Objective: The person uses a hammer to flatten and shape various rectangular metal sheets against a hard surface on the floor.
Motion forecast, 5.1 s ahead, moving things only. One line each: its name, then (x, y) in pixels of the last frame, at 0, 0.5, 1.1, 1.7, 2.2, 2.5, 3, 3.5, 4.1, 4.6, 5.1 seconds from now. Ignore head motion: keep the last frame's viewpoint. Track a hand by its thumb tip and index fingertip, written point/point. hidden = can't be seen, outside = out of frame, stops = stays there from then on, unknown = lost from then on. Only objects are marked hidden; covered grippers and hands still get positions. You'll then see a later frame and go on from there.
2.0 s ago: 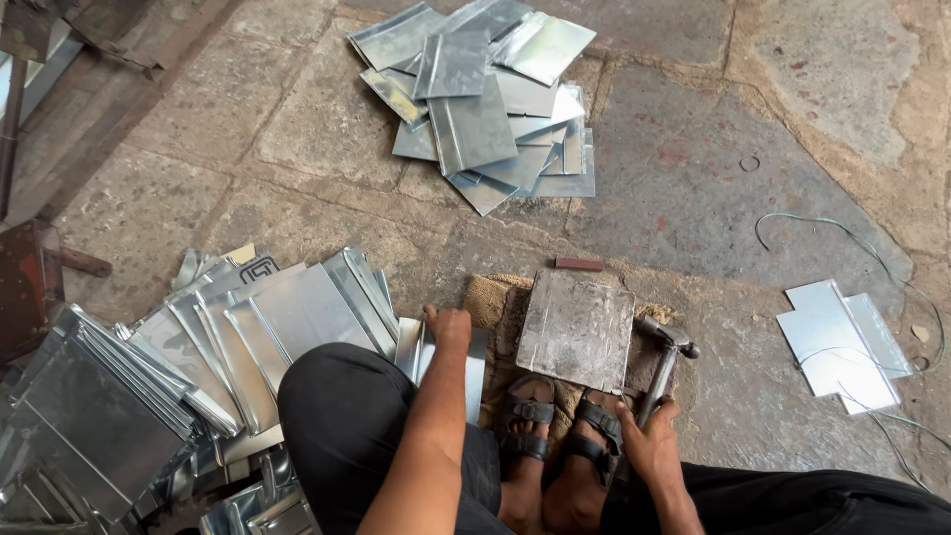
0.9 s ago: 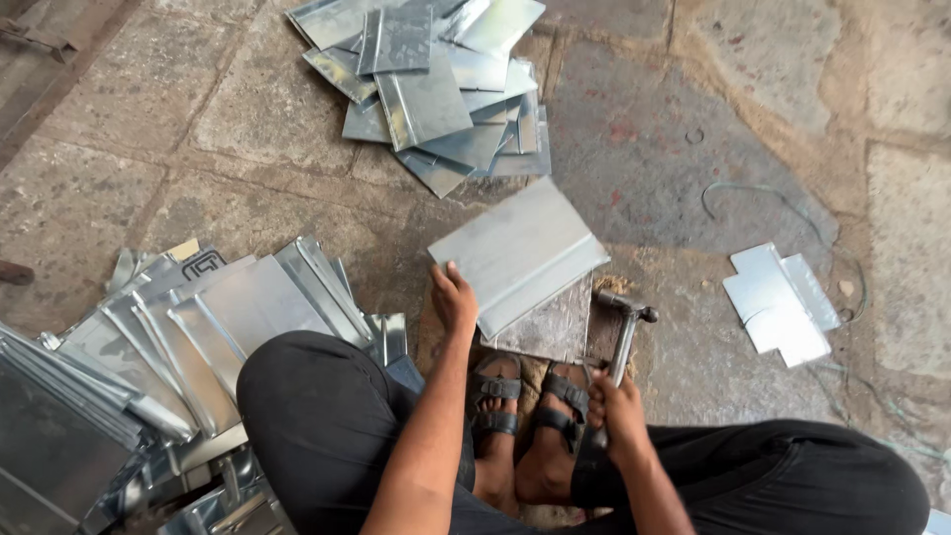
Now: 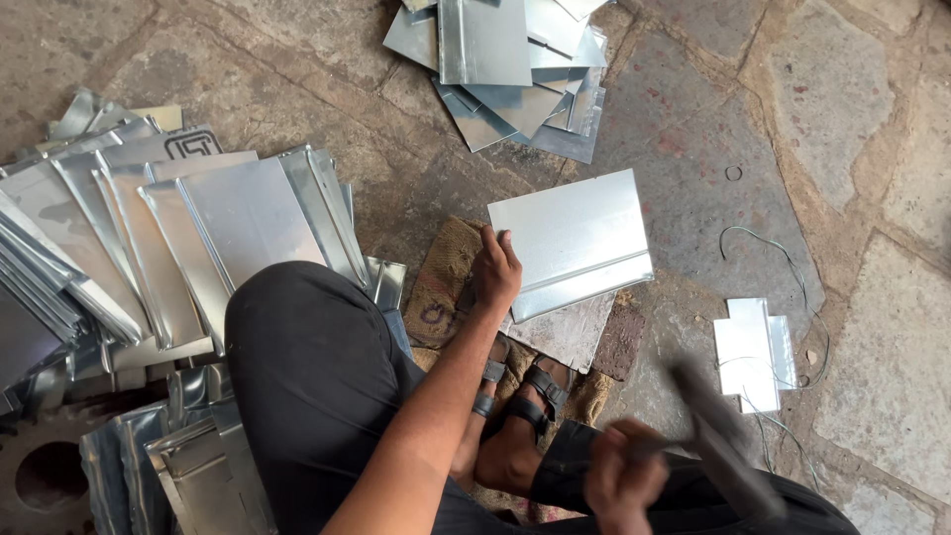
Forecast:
ball-peen hammer: (695, 443) (787, 505) (813, 446) (837, 388) (626, 367) outside (766, 359) (612, 361) (618, 356) (623, 351) (665, 418)
rectangular metal sheet with a ridge: (571, 244) (570, 244) (574, 242) (569, 246) (573, 252) (574, 243) (577, 242) (575, 245) (544, 237) (548, 247) (551, 242)
left hand: (503, 231)/(497, 234) (509, 234)/(501, 237) (523, 235)/(503, 234) (528, 240)/(498, 237) (532, 236)/(500, 231) (532, 242)/(502, 240) (536, 241)/(506, 237) (537, 242)/(503, 230) (504, 225)/(465, 226) (512, 218)/(464, 212) (512, 229)/(470, 227)
right hand: (619, 429)/(615, 431) (776, 483)/(732, 479) (815, 496)/(767, 481) (766, 466)/(727, 463) (623, 425)/(606, 444) outside/(808, 532) (734, 446)/(690, 454) (613, 402)/(610, 419) (713, 432)/(681, 424) (622, 407)/(607, 430) (646, 394)/(633, 411)

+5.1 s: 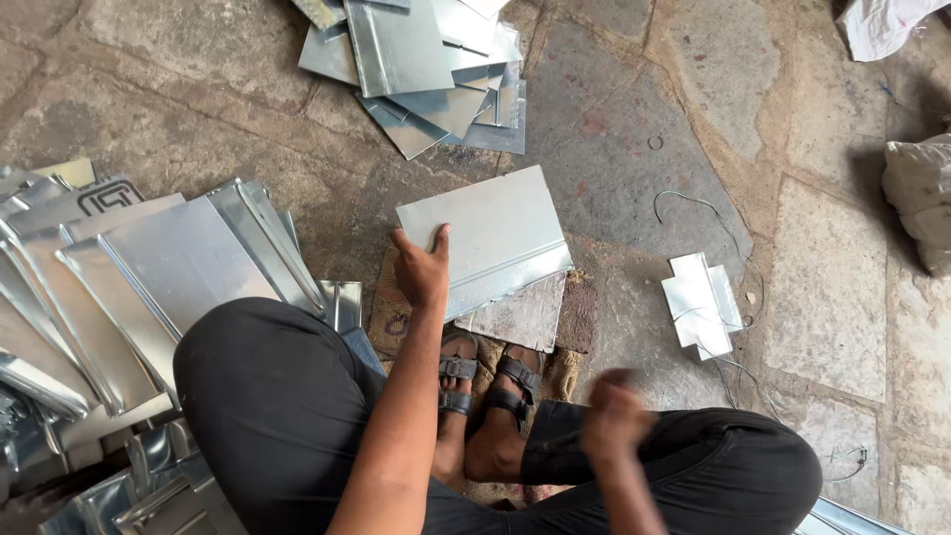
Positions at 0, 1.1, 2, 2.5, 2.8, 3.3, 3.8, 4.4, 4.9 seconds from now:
ball-peen hammer: (615, 386) (915, 420) (859, 455) (747, 296) (583, 325) (884, 469) (829, 312) (759, 301) (582, 332)
rectangular metal sheet with a ridge: (486, 239) (486, 249) (466, 249) (467, 249) (468, 252) (473, 254) (471, 254) (477, 249) (483, 254)
left hand: (445, 232)/(404, 236) (447, 233)/(407, 240) (426, 232)/(376, 236) (429, 234)/(380, 233) (431, 237)/(383, 238) (434, 234)/(385, 231) (431, 239)/(384, 238) (437, 232)/(392, 231) (444, 228)/(397, 224)
right hand: (595, 367)/(587, 386) (898, 462)/(824, 414) (799, 461)/(744, 408) (713, 368)/(674, 375) (600, 361)/(585, 389) (820, 478)/(766, 434) (774, 403)/(725, 398) (738, 389)/(711, 410) (591, 381)/(581, 408)

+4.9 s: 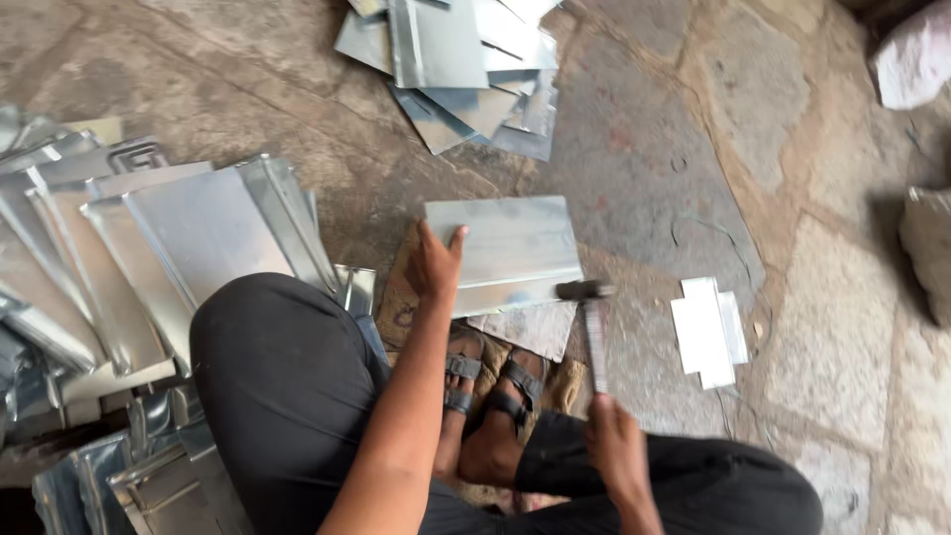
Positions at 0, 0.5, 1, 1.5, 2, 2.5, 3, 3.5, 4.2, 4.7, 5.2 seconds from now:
ball-peen hammer: (594, 342) (611, 409) (857, 501) (827, 374) (596, 352) (600, 419) (797, 480) (775, 335) (797, 392) (572, 351) (532, 376)
rectangular metal sheet with a ridge: (502, 253) (511, 251) (511, 258) (516, 251) stops
left hand: (467, 222)/(420, 212) (470, 230)/(428, 222) (472, 230)/(431, 224) (471, 230)/(434, 224) (468, 227)/(436, 223) (469, 232)/(438, 229) (469, 231)/(444, 227) stops
right hand: (598, 392)/(584, 416) (607, 388)/(601, 400) (757, 464)/(709, 455) (768, 449)/(719, 456) (594, 413)/(582, 438) (584, 409)/(584, 424) (707, 435)/(669, 419) (706, 415)/(681, 439) (721, 437)/(686, 446) (576, 414)/(570, 447) (533, 415)/(535, 435)

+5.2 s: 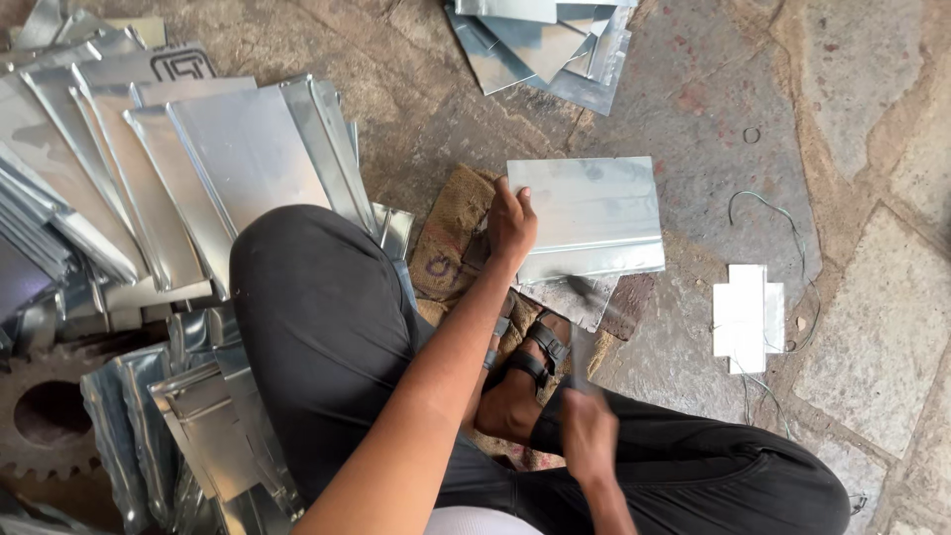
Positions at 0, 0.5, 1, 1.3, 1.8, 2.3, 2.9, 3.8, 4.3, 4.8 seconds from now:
ball-peen hammer: (580, 349) (791, 498) (863, 396) (656, 358) (594, 331) outside (748, 335) (638, 317) (627, 319) (650, 323)
rectangular metal sheet with a ridge: (585, 217) (583, 218) (584, 215) (589, 212) (584, 217) (570, 222) (558, 210) (553, 214) (550, 226) (556, 214)
left hand: (524, 191)/(508, 183) (522, 186)/(508, 181) (520, 188)/(505, 180) (522, 191)/(509, 184) (520, 191)/(505, 181) (535, 199)/(493, 181) (517, 192)/(473, 172) stops
right hand: (576, 388)/(574, 407) (710, 462)/(684, 448) (770, 462)/(720, 453) (614, 386)/(612, 402) (601, 377)/(592, 383) outside/(929, 522) (735, 389)/(699, 391) (648, 346)/(630, 367) (627, 349)/(607, 368) (651, 354)/(624, 370)

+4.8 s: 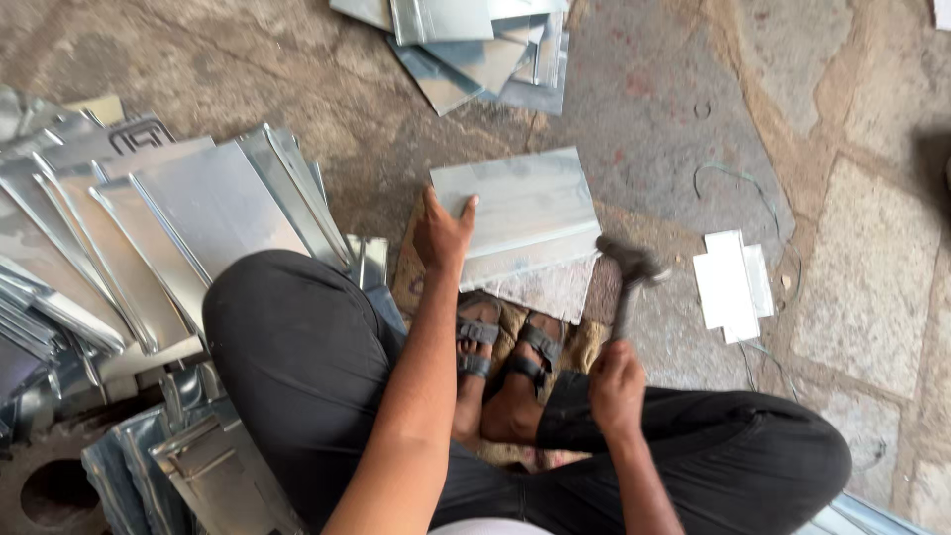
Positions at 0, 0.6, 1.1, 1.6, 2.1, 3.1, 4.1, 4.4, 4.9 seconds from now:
ball-peen hammer: (623, 305) (610, 285) (541, 310) (559, 318) (612, 345) (627, 353) stops
rectangular metal sheet with a ridge: (517, 217) (529, 202) (527, 210) (531, 209) (527, 186) (545, 256) (539, 207) (537, 229) (502, 263)
left hand: (475, 201)/(427, 190) (485, 200)/(441, 190) (478, 192)/(443, 187) (460, 201)/(441, 200) (465, 177)/(461, 173) (544, 327)/(516, 258) (580, 235)/(579, 189) (566, 265)/(569, 227) (543, 223)/(518, 182)
right hand: (627, 334)/(607, 354) (607, 327)/(591, 354) (560, 345)/(551, 359) (565, 351)/(561, 378) (606, 348)/(590, 359) (628, 354)/(604, 362) (633, 348)/(605, 356) (637, 350)/(608, 356) (623, 352)/(598, 358)

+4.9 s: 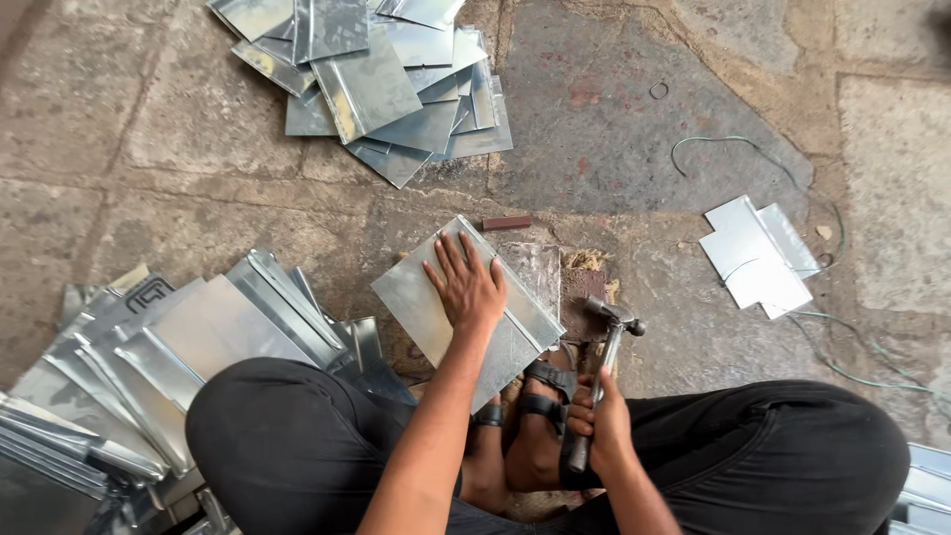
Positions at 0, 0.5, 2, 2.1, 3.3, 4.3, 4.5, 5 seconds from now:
ball-peen hammer: (606, 361) (606, 353) (547, 298) (592, 276) (597, 270) (574, 265) (557, 280) (593, 292)
rectangular metal sheet with a ridge: (467, 311) (474, 304) (459, 336) (463, 337) (475, 315) stops
left hand: (494, 262)/(458, 234) (513, 297)/(487, 257) (496, 273)/(485, 239) (497, 274)/(484, 240) (497, 270)/(481, 234) (492, 269)/(475, 236) (494, 268)/(476, 233) (496, 276)/(480, 242)
right hand: (606, 366)/(584, 379) (602, 369)/(587, 379) (570, 330)/(570, 337) (596, 326)/(588, 337) (590, 298)/(586, 305) (559, 279)/(568, 292) (564, 301)/(575, 307) (585, 320)/(585, 328)

